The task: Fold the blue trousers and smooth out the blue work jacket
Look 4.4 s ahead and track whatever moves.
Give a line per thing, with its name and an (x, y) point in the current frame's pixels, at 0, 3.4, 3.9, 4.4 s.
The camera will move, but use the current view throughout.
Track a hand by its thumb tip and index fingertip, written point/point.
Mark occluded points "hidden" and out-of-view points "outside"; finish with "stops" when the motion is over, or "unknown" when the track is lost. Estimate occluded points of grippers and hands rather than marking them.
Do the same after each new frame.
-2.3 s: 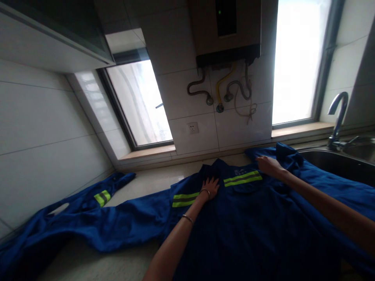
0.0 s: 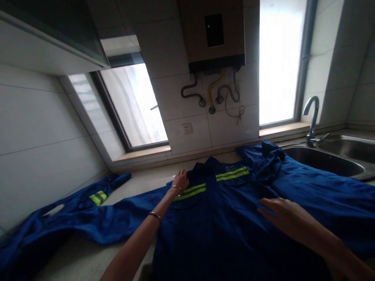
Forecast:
left hand: (190, 180)/(190, 173) (168, 194)/(160, 203) (160, 196)/(156, 198) (160, 205)/(157, 208)

